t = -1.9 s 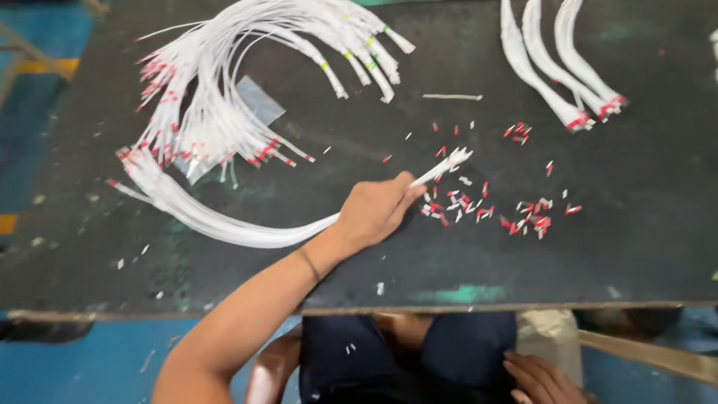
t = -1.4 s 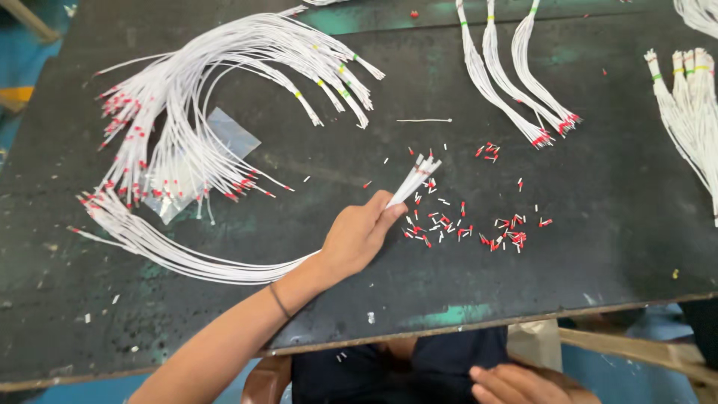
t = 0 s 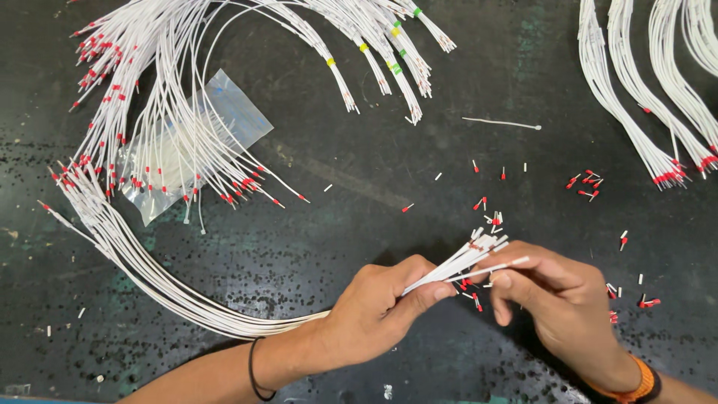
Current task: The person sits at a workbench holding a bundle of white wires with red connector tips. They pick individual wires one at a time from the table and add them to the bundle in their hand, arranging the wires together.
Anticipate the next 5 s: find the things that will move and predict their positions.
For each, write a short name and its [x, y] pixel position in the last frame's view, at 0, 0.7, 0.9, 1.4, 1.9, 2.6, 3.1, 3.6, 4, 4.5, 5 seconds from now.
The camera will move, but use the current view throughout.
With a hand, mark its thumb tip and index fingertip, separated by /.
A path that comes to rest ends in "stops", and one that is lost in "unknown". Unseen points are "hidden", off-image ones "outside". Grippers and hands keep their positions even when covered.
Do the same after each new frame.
red wire ferrule: hidden hidden hidden hidden hidden hidden [557, 276] [556, 282] [554, 293] [551, 310] [552, 317]
left hand: [444, 291]/[435, 290] [440, 289]/[442, 291] [448, 305]/[453, 299] [435, 276]/[435, 279] [447, 291]/[453, 284] [451, 289]/[456, 282] [450, 295]/[453, 289] [447, 302]/[451, 293] [454, 322]/[452, 313] stops
right hand: [501, 277]/[485, 267] [533, 269]/[521, 265] [554, 284]/[541, 281] [520, 310]/[509, 288] [522, 274]/[513, 262] [504, 268]/[505, 254] [573, 289]/[562, 273] [575, 294]/[561, 278] [574, 289]/[556, 289] [568, 305]/[552, 301] [570, 316]/[558, 311]

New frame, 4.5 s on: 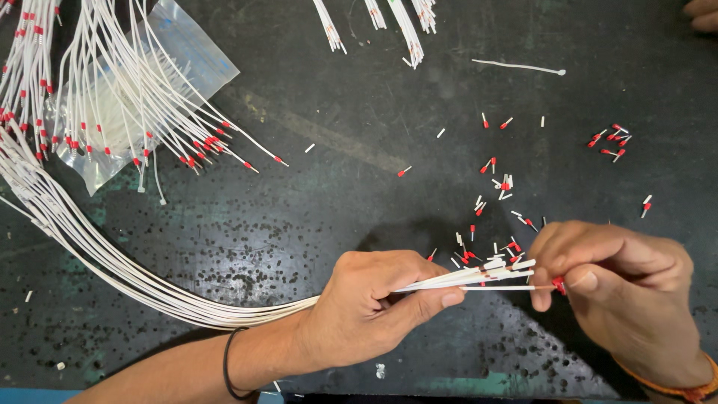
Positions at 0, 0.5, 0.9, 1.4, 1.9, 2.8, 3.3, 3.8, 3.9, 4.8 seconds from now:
red wire ferrule: [558, 282] [558, 289] [531, 279] [535, 283] [539, 287] [512, 235] [504, 225] [483, 214] [474, 194] [484, 185]
left hand: [453, 298]/[451, 289] [452, 296]/[450, 286] [450, 290]/[453, 280] [451, 283]/[449, 283] [460, 293]/[459, 287] [466, 302]/[466, 292] [464, 295]/[466, 287] [449, 282]/[457, 274] [445, 272]/[452, 261] [459, 265]/[462, 256]
right hand: [577, 277]/[559, 272] [578, 288]/[565, 283] [551, 282]/[553, 266] [523, 271]/[542, 262] [513, 298]/[507, 269] [531, 298]/[532, 269] [532, 284]/[527, 264] [566, 244]/[563, 205] [540, 278]/[524, 236] [472, 267]/[471, 253]

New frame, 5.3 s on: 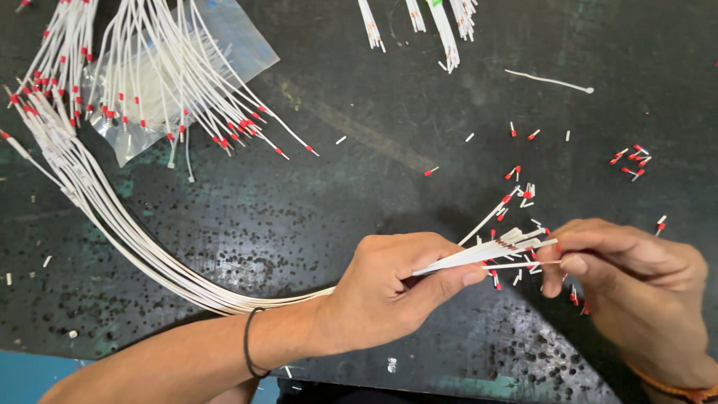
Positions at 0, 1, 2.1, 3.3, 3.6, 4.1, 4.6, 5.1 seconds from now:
red wire ferrule: [506, 199] [511, 222] [513, 223] [514, 226] [518, 238] [526, 238] [546, 253] [533, 246]
red wire ferrule: hidden [558, 286] [565, 293] [534, 293] [540, 297] [551, 305] [546, 277] [526, 254]
left hand: [471, 277]/[474, 269] [472, 302]/[472, 291] [473, 303]/[473, 291] [474, 293]/[472, 288] [481, 306]/[470, 302] [485, 310]/[480, 304] [487, 334]/[487, 328] [486, 313]/[487, 306]
right hand: [579, 268]/[568, 247] [577, 283]/[557, 281] [587, 293]/[565, 292] [541, 292]/[553, 278] [527, 300]/[541, 278] [515, 314]/[512, 292] [515, 300]/[517, 287] [541, 306]/[548, 278]

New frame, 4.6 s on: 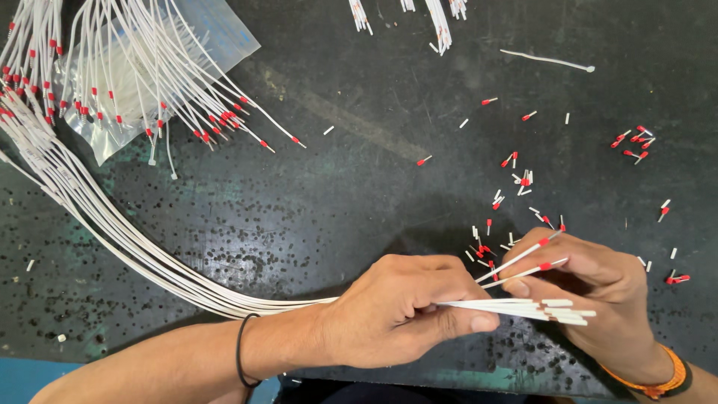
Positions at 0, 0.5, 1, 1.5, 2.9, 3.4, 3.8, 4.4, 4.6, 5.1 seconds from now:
red wire ferrule: [544, 241] [531, 235] [523, 220] [497, 185] [513, 201] [511, 205] [513, 209] stops
red wire ferrule: [545, 266] [524, 243] [517, 230] [495, 197] [509, 212] [507, 216] [508, 219] stops
red wire ferrule: hidden hidden hidden hidden [580, 259] [570, 268] [572, 280] [570, 291] [567, 292] [564, 286]
left hand: [484, 326]/[484, 319] [483, 304]/[485, 297] [476, 298]/[479, 286] [464, 273]/[474, 261] [475, 287]/[475, 278] stops
right hand: [514, 289]/[516, 276] [540, 294]/[548, 266] [564, 294]/[561, 278] [529, 258]/[525, 238] [592, 265]/[574, 242] [593, 269]/[575, 267] [595, 280]/[578, 273] [592, 299]/[583, 283] [581, 296]/[583, 281] [580, 289]/[575, 274]

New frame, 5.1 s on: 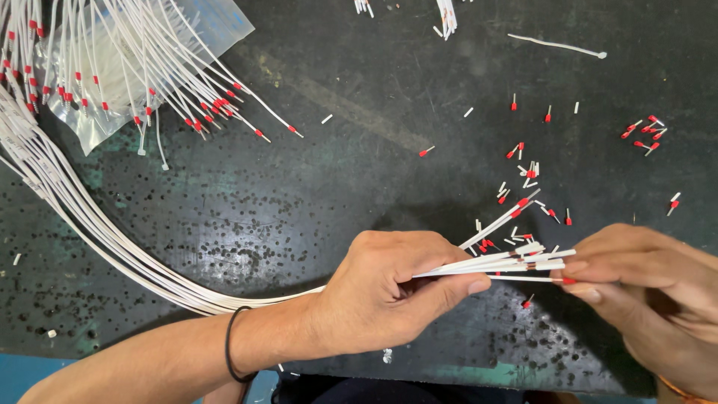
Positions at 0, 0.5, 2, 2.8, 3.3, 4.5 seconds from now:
red wire ferrule: [568, 281] [552, 280] [564, 288] [535, 245] [523, 235] hidden
left hand: [476, 287]/[474, 276] [474, 287]/[476, 275] [487, 293]/[484, 285] [492, 310]/[491, 305] [487, 304]/[484, 296] [481, 278]/[482, 268]
right hand: [583, 283]/[579, 269] [568, 282]/[565, 269] [528, 291]/[526, 272] [540, 293]/[553, 259] [556, 290]/[556, 271] [521, 259]/[514, 241]

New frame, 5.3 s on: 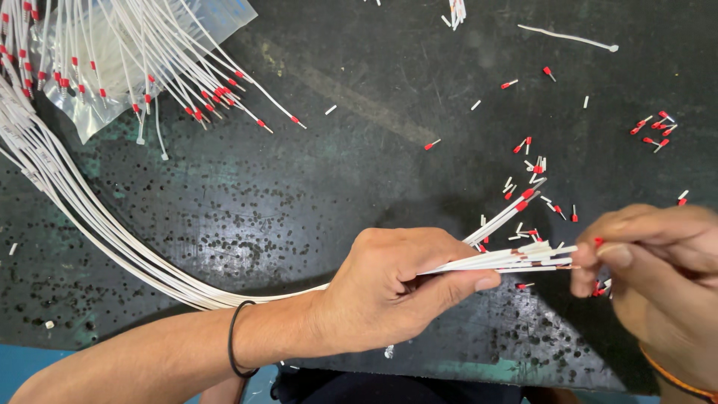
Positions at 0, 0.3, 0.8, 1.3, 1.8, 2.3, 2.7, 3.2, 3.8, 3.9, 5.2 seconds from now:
red wire ferrule: [598, 241] [591, 246] [580, 267] [588, 290] [575, 299] [549, 291] [556, 289] [565, 289] [553, 265] [546, 254] [535, 231]
left hand: [484, 283]/[489, 268] [482, 285]/[490, 271] [484, 298]/[488, 288] [484, 299]/[487, 286] [484, 297]/[482, 289] [485, 297]/[489, 285] [487, 299]/[483, 290] [486, 297]/[489, 283] [496, 331]/[494, 325] [495, 322]/[497, 317] [475, 308]/[488, 303]
right hand: [621, 254]/[620, 234] [611, 270]/[598, 245] [608, 269]/[578, 267] [614, 289]/[584, 280] [587, 306]/[581, 286] [557, 284]/[568, 271] [544, 290]/[560, 268] [533, 299]/[533, 282] [526, 287]/[534, 274] [530, 293]/[543, 273] [588, 281]/[591, 267]

